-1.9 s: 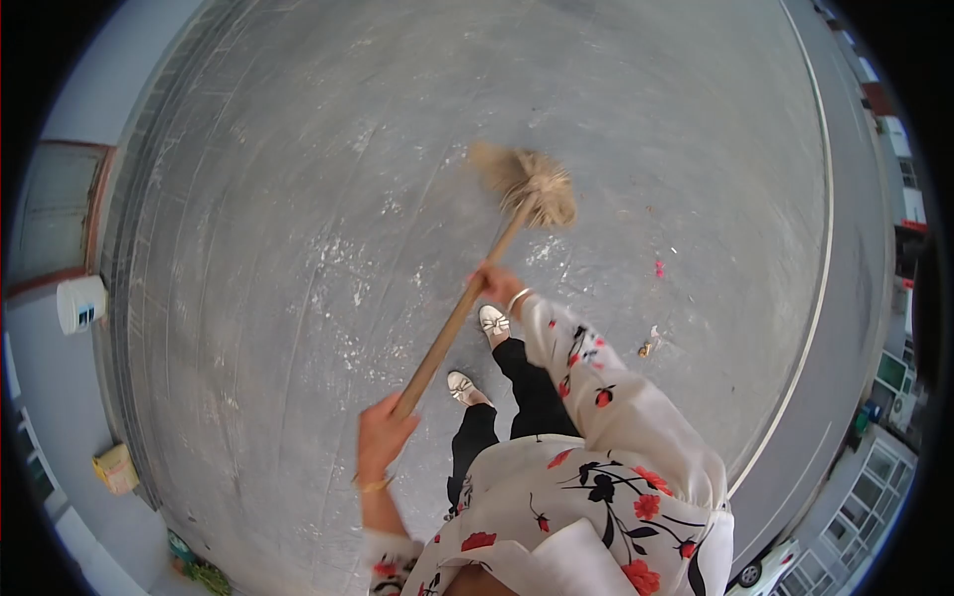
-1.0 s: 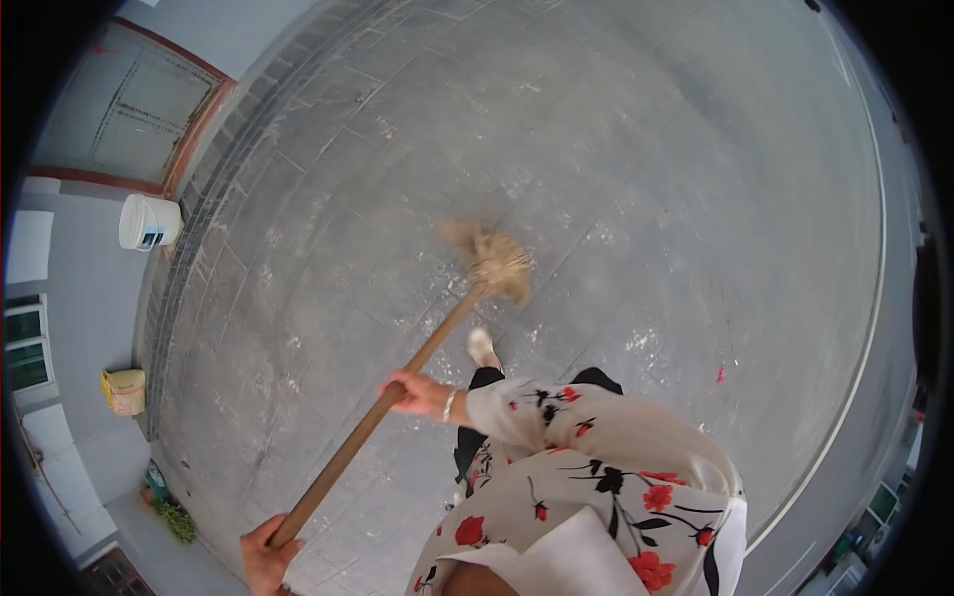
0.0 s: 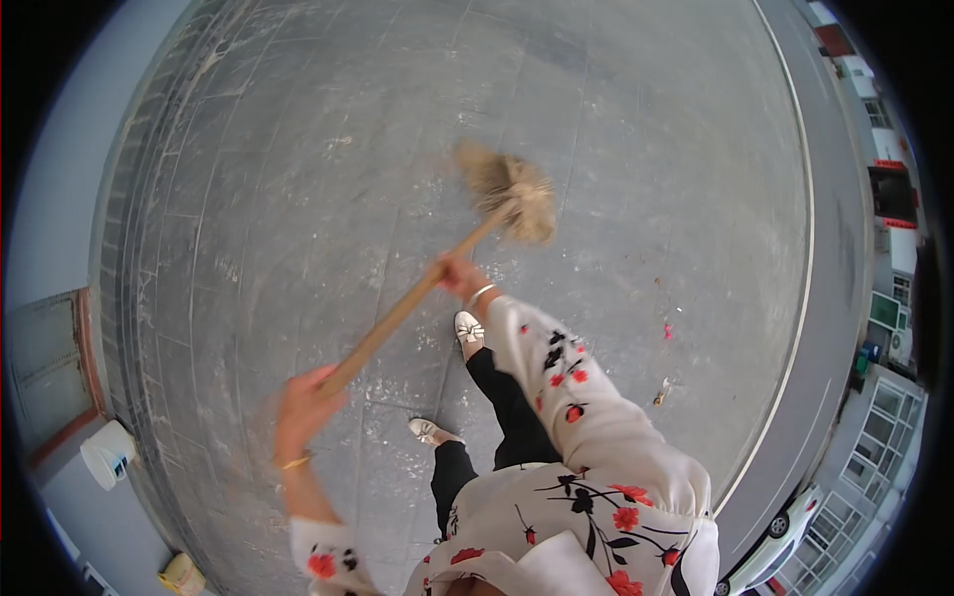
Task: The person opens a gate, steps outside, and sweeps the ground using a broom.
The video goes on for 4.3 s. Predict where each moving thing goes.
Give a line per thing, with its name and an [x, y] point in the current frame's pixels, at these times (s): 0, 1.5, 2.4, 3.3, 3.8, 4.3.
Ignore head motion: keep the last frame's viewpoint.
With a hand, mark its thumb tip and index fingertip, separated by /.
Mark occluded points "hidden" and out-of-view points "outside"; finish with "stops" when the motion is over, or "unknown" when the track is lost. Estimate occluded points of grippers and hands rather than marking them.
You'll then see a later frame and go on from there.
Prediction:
straw broom with wooden handle: [474, 238] [692, 273] [646, 462] [715, 436] [727, 428] [737, 422]
left hand: [347, 397]/[341, 371] [665, 375]/[657, 375] [618, 589]/[613, 585] [659, 560]/[657, 557] unknown
right hand: [440, 256]/[440, 259] [655, 293]/[654, 293] [600, 495]/[600, 488] [673, 449]/[672, 446] unknown

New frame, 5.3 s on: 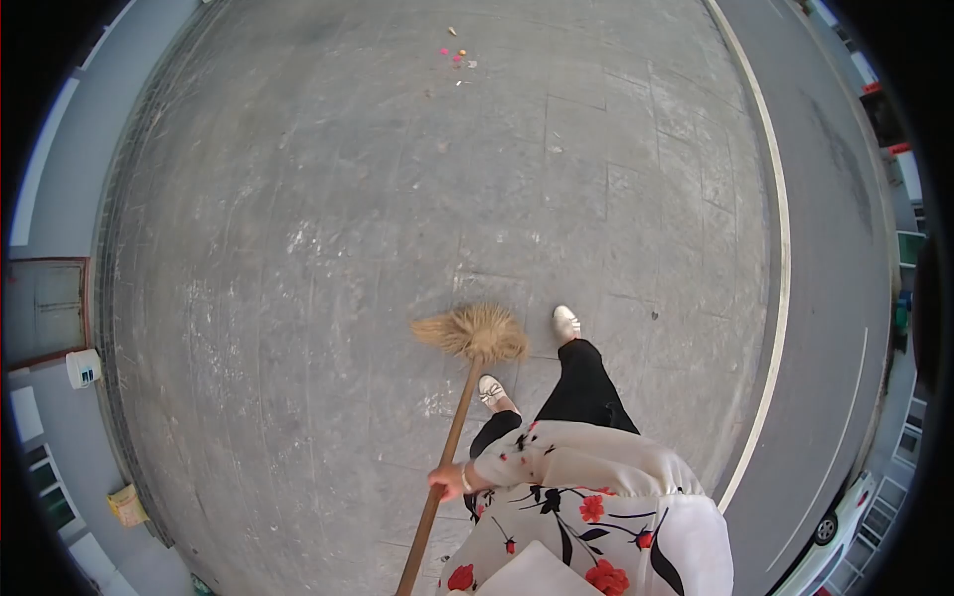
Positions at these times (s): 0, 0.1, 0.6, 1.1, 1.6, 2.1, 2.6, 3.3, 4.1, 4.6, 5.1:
straw broom with wooden handle: [474, 370] [480, 381] [579, 115] [591, 217] [604, 52] [716, 162] [705, 88] [759, 80] [744, 43] [776, 73] [725, 44]

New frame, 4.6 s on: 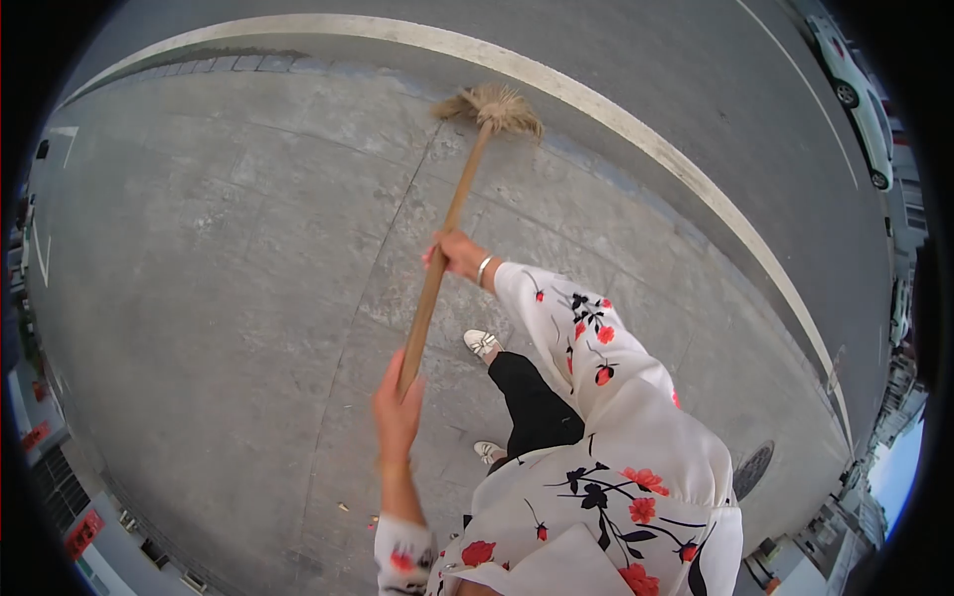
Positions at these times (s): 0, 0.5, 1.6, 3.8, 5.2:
straw broom with wooden handle: [462, 191] [393, 346] [395, 457] [406, 514] [431, 586]
left hand: [421, 380]/[404, 351] [386, 546]/[365, 530] outside [518, 552]/[518, 556] outside
right hand: [434, 230]/[431, 240] [375, 407]/[375, 406] [390, 455]/[388, 457] [439, 499]/[442, 498] [443, 560]/[444, 554]

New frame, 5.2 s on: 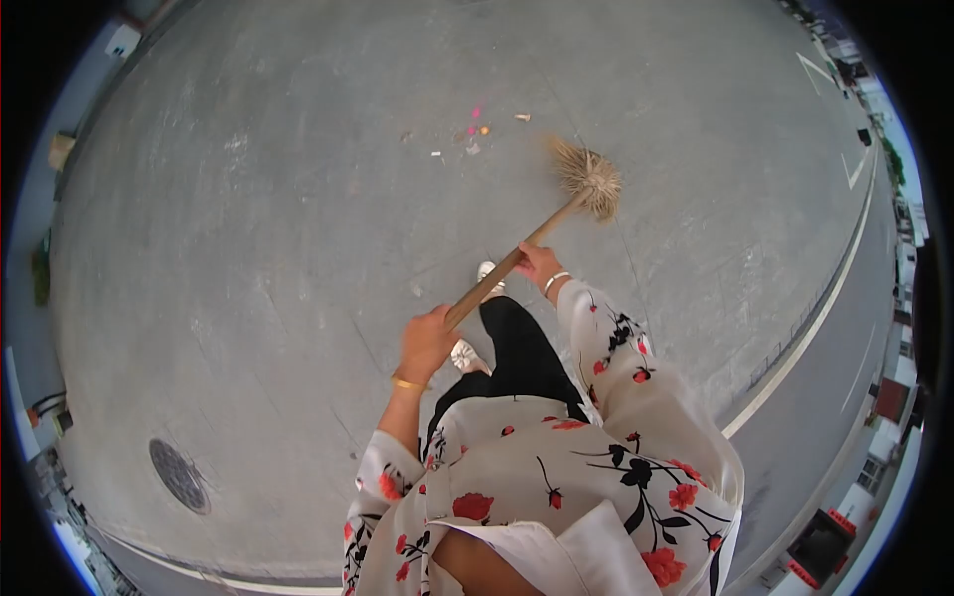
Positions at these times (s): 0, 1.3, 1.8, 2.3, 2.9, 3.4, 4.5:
straw broom with wooden handle: [547, 225] [430, 68] [254, 101] [464, 20] outside outside outside
left hand: [454, 337]/[443, 325] [251, 163]/[256, 140] [114, 166]/[119, 153] [364, 27]/[367, 18] outside outside outside
right hand: [519, 242]/[519, 247] [417, 115]/[413, 125] [236, 145]/[235, 152] [461, 53]/[461, 56] [300, 18]/[297, 24] [417, 19]/[419, 20] outside

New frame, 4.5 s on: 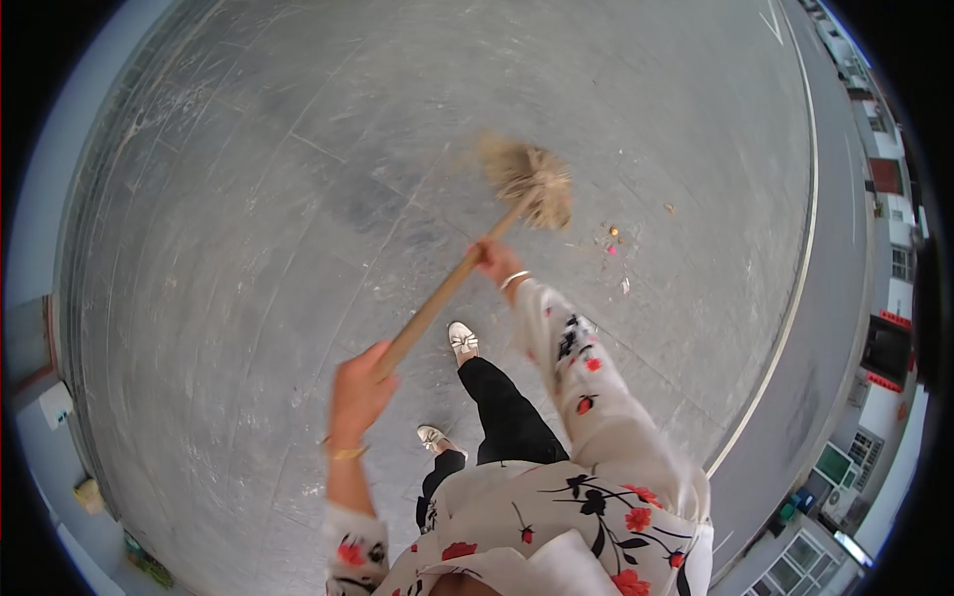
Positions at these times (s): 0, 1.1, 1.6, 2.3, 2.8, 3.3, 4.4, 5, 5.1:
straw broom with wooden handle: [493, 235] [508, 225] [287, 133] [486, 26] [324, 8] [157, 70] outside outside outside
left hand: [397, 382]/[390, 353] [335, 330]/[339, 301] [80, 311]/[82, 285] [375, 20]/[382, 9] [128, 92]/[136, 81] unknown
right hand: [480, 241]/[479, 242] [481, 254]/[480, 256] [229, 201]/[232, 203] [485, 63]/[481, 65] [310, 55]/[306, 59] [149, 103]/[150, 106] outside outside outside

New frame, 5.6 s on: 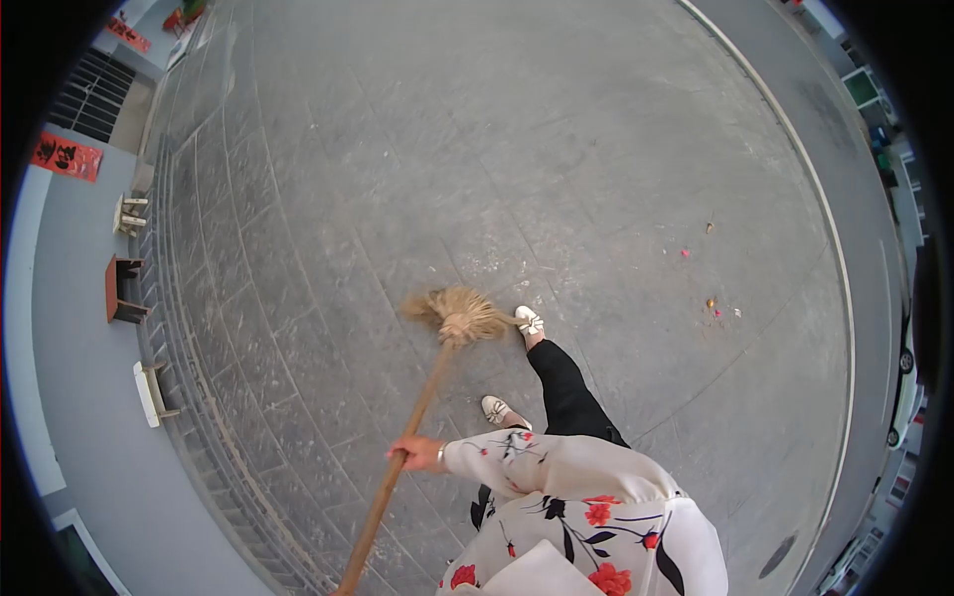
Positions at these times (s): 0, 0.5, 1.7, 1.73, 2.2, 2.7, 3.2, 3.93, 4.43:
straw broom with wooden handle: [420, 407] [524, 210] [460, 101] [454, 89] [322, 112] [414, 39] [385, 30] [362, 8] [243, 60]
left hand: outside/[340, 595] [474, 323]/[463, 314] [415, 168]/[409, 167] [405, 157]/[400, 155] [182, 168]/[187, 165] [352, 66]/[350, 65] [254, 65]/[253, 68] [305, 40]/[306, 40] [155, 71]/[156, 78]
right hand: [403, 462]/[397, 450] [505, 247]/[505, 248] [449, 145]/[448, 149] [442, 134]/[440, 139] [292, 166]/[293, 166] [404, 73]/[404, 75] [357, 58]/[356, 60] [360, 38]/[358, 40] [227, 89]/[225, 93]

